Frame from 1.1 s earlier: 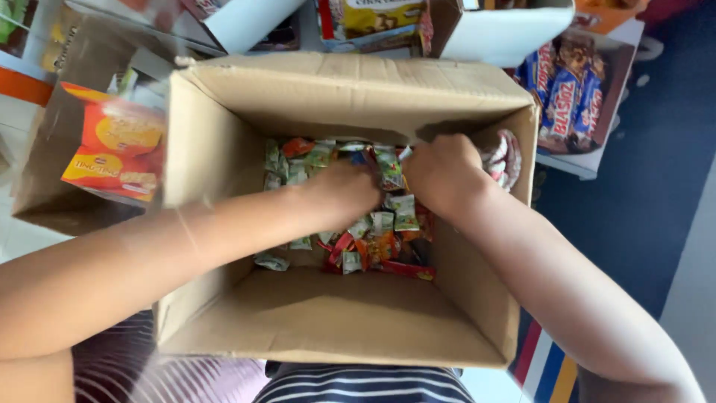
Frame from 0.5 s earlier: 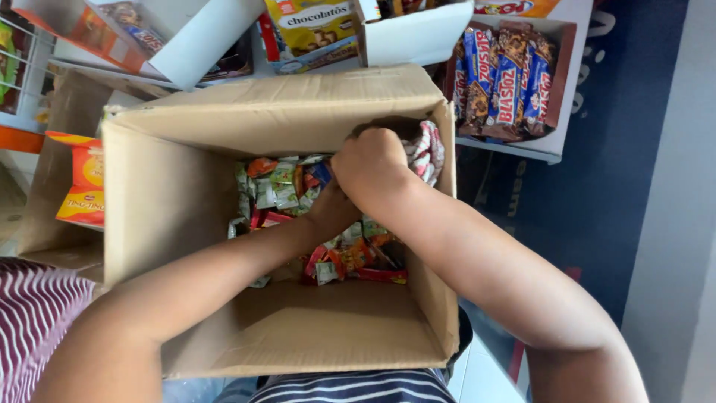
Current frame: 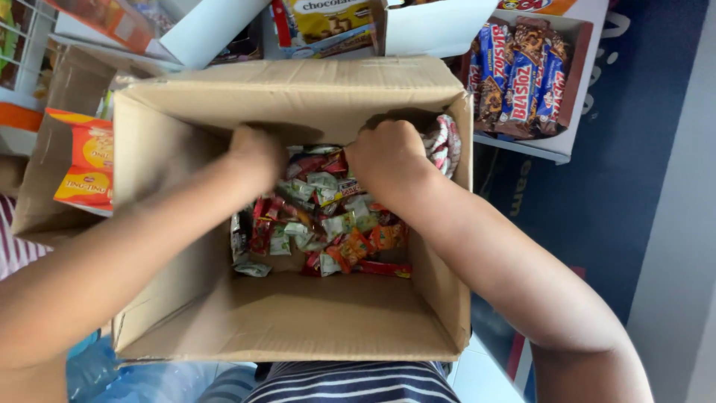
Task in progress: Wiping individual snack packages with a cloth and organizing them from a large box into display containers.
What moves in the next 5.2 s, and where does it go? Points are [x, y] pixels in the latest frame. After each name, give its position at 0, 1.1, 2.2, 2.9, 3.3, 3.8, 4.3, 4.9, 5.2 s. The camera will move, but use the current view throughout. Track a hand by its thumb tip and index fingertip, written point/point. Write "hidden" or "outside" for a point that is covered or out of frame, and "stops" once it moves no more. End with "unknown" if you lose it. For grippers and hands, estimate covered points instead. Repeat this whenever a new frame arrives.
red and white checkered cloth: [441, 146] [339, 169] [309, 216] [325, 209] [317, 202] [326, 212] [297, 219] [299, 227] [320, 185]
Big Rolls wafer stick packet: hidden [274, 149] [259, 151] [256, 160] [277, 157] [290, 172] [236, 139] [286, 186] [283, 201]
left hand: [269, 168]/[268, 158] [249, 84]/[249, 124] [219, 55]/[265, 83] [213, 57]/[262, 99] [230, 85]/[287, 111] [296, 158]/[300, 148] [168, 61]/[230, 82] [262, 95]/[296, 108] [288, 105]/[316, 113]
right hand: [371, 166]/[370, 162] [281, 238]/[248, 230] [288, 257]/[257, 246] [286, 272]/[255, 258] [293, 241]/[259, 224] [333, 187]/[333, 155] [298, 246]/[256, 235] [290, 261]/[253, 257] [320, 161]/[316, 132]

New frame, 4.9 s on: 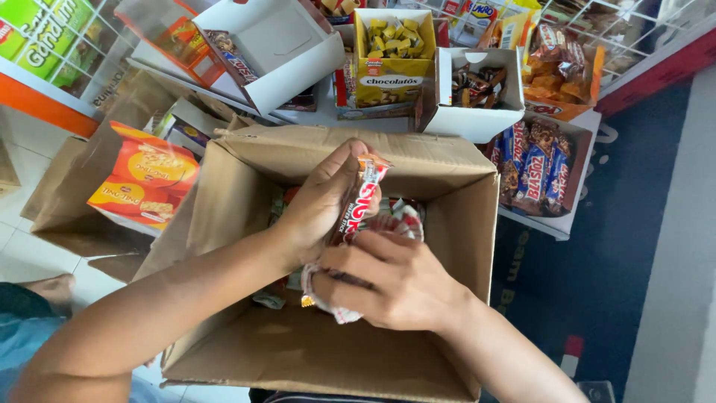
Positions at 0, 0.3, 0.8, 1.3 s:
red and white checkered cloth: [360, 263] [394, 230] [370, 249] [420, 243]
Big Rolls wafer stick packet: [349, 224] [349, 238] [335, 210] [338, 150]
left hand: [346, 145]/[368, 159] [373, 159]/[389, 167] [330, 125]/[347, 133] [362, 142]/[343, 114]
right hand: [344, 293]/[320, 286] [392, 208]/[405, 187] [357, 277]/[333, 259] [356, 284]/[342, 278]

